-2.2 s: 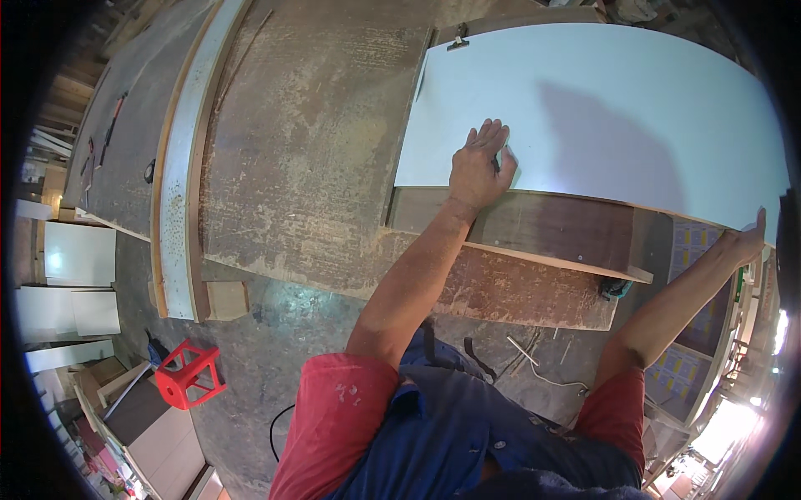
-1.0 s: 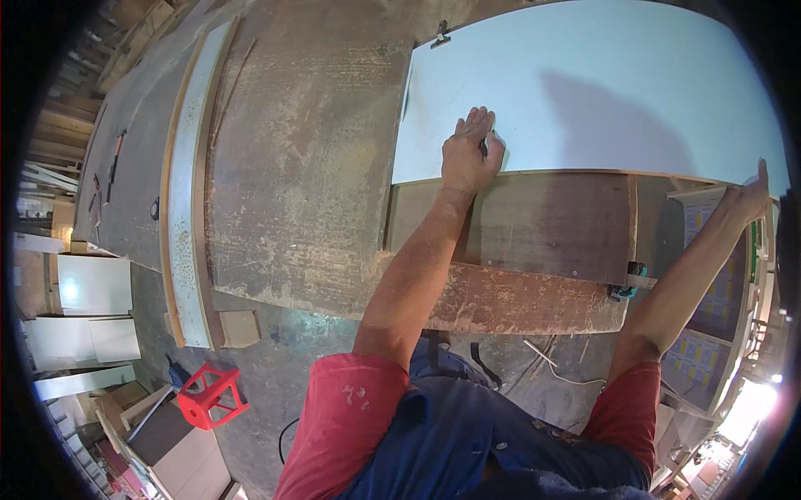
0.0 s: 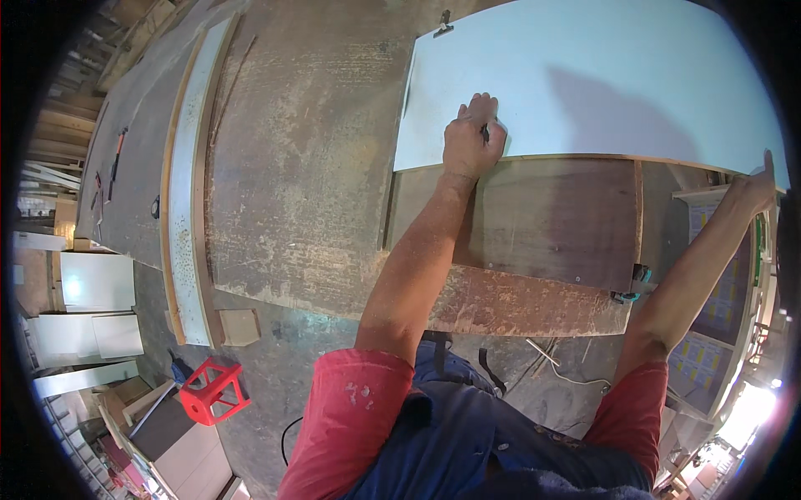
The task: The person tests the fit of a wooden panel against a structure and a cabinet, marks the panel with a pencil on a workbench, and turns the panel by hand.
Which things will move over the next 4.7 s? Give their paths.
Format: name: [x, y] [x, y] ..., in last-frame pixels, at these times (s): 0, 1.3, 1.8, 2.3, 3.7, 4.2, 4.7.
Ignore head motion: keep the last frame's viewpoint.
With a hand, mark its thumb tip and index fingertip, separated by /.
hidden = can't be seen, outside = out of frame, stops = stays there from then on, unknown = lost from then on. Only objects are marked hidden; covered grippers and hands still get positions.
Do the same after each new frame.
white-faced wooden panel with hinge: [596, 81] [593, 69] [589, 65] [588, 62] [590, 54] [586, 49] [592, 41]
dark pencil: [484, 132] [487, 121] [487, 112] [485, 106] [488, 92] [490, 89] [492, 77]
left hand: [490, 120]/[491, 99] [493, 108]/[493, 89] [493, 98]/[493, 80] [493, 94]/[494, 75] [489, 81]/[489, 62] [493, 76]/[493, 59] [494, 67]/[491, 50]
right hand: [760, 144]/[759, 155] [761, 135]/[758, 145] [756, 125]/[756, 140] [755, 120]/[757, 140] [752, 116]/[748, 103] unknown

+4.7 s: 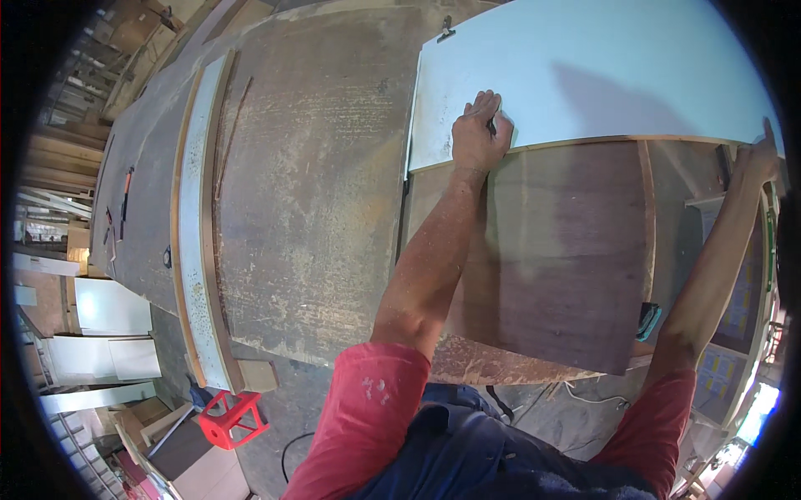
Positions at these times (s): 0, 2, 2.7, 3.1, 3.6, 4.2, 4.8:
white-faced wooden panel with hinge: [598, 72] [656, 321] [703, 359] [708, 468] [691, 481] [703, 473] [703, 436]
left hand: [494, 116]/[490, 96] [680, 475]/[708, 439] unknown
right hand: [744, 120]/[752, 117] [599, 383]/[600, 373] [560, 371]/[562, 365] [562, 400]/[557, 396] [579, 436]/[578, 433] [636, 453]/[646, 449] [639, 454]/[657, 467]

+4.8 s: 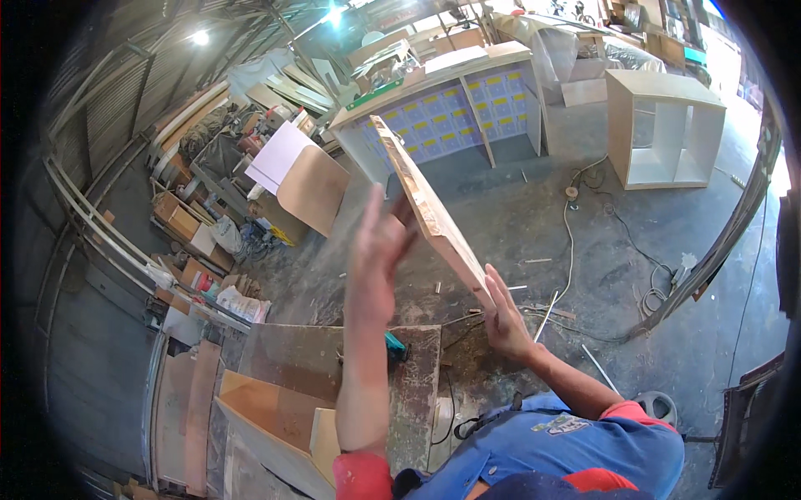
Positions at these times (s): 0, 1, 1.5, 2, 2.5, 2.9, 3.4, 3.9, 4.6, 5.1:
white-faced wooden panel with hinge: [432, 215] [417, 252] [422, 253] [418, 253] [437, 229] [425, 222] [416, 242] [429, 259] [400, 264] [390, 270]
left hand: [404, 216]/[383, 183] [343, 149]/[342, 156] [350, 144]/[345, 152] [350, 146]/[342, 153] [411, 228]/[388, 200] [451, 250]/[419, 201] [454, 248]/[418, 196] [444, 251]/[408, 197] [384, 230]/[359, 196] [355, 237]/[336, 206]
right hand: [489, 307]/[491, 272] [466, 341]/[455, 314] [468, 337]/[461, 307] [467, 336]/[458, 306] [488, 322]/[478, 296] [456, 376]/[450, 365] [426, 371]/[417, 376] [424, 396]/[426, 404] [486, 396]/[480, 401] [516, 387]/[512, 391]

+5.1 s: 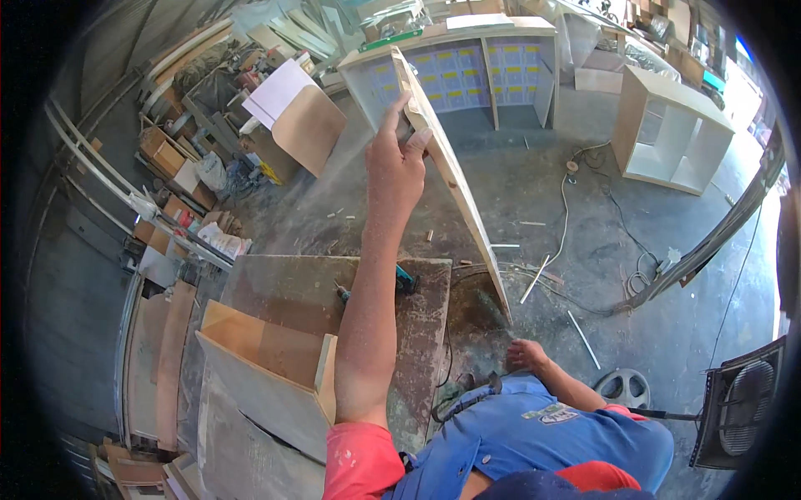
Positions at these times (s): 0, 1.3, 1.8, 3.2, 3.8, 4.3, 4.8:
white-faced wooden panel with hinge: [451, 169] [474, 225] [466, 201] hidden [494, 169] [528, 131] [541, 124]
thin brown edge strip: hidden hidden hidden [202, 382] hidden hidden [385, 222]
left hand: [422, 129]/[406, 96] [441, 136]/[427, 119] [115, 335]/[108, 325] [147, 367]/[148, 364] [210, 226]/[197, 185] [543, 149]/[506, 83] [566, 173]/[525, 130]
right hand: [515, 337]/[509, 341] [433, 4]/[425, 1] [417, 57]/[406, 66] unknown

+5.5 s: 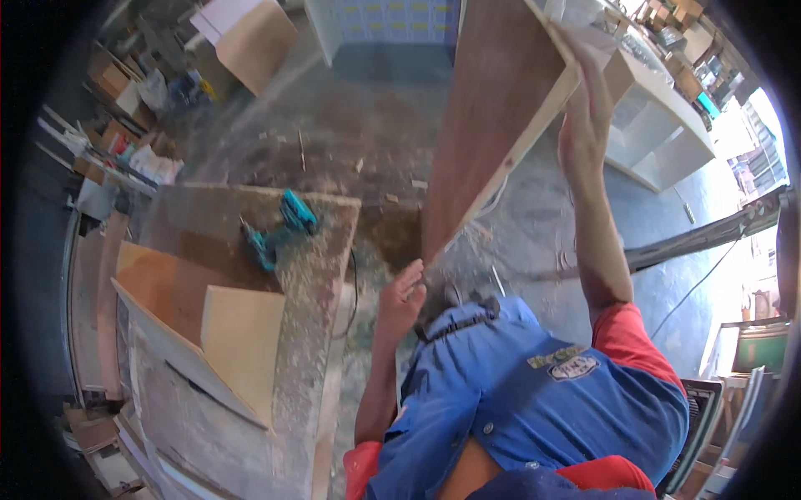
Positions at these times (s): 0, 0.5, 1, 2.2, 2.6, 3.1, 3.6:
white-faced wooden panel with hinge: [494, 112] [448, 157] [436, 121] [413, 92] [372, 91] [374, 110] [353, 380]
left hand: [422, 285]/[418, 259] [364, 284]/[352, 259] [383, 331]/[371, 323] [400, 289]/[366, 278] [390, 140]/[379, 155] [421, 183]/[401, 196] [450, 481]/[414, 479]
right hand: [574, 70]/[559, 33] [500, 20]/outside [483, 16]/outside [432, 20]/outside [439, 1]/outside [386, 52]/[384, 62] [366, 145]/[360, 166]

